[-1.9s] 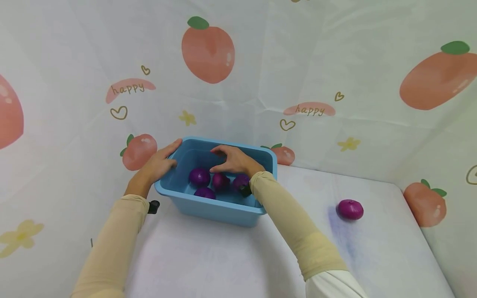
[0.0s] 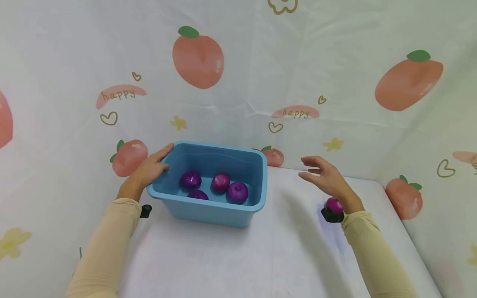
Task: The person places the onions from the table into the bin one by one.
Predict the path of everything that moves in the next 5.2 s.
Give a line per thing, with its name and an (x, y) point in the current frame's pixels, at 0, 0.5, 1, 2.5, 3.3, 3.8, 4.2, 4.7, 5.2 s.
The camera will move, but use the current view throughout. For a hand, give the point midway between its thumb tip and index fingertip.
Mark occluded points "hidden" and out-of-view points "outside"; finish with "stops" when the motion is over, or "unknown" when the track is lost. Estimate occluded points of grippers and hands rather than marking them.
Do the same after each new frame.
purple onion: (335, 205) (335, 205) (337, 205) (330, 190) (299, 165) (250, 161) (224, 158) (207, 159) (195, 163)
right hand: (300, 167) (331, 190) (338, 201) (328, 189) (296, 165) (246, 160) (219, 157) (200, 159) (189, 162)

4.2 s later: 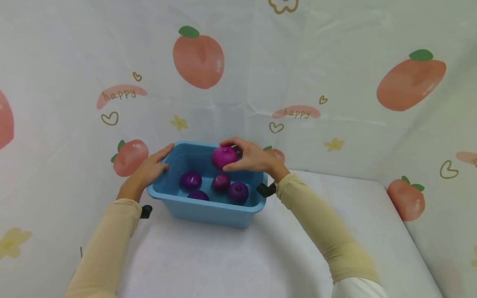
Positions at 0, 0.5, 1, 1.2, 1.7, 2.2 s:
purple onion: (224, 158) (207, 160) (195, 163) (199, 166) (205, 169) (208, 184)
right hand: (220, 157) (201, 159) (190, 162) (194, 166) (199, 170) (200, 168)

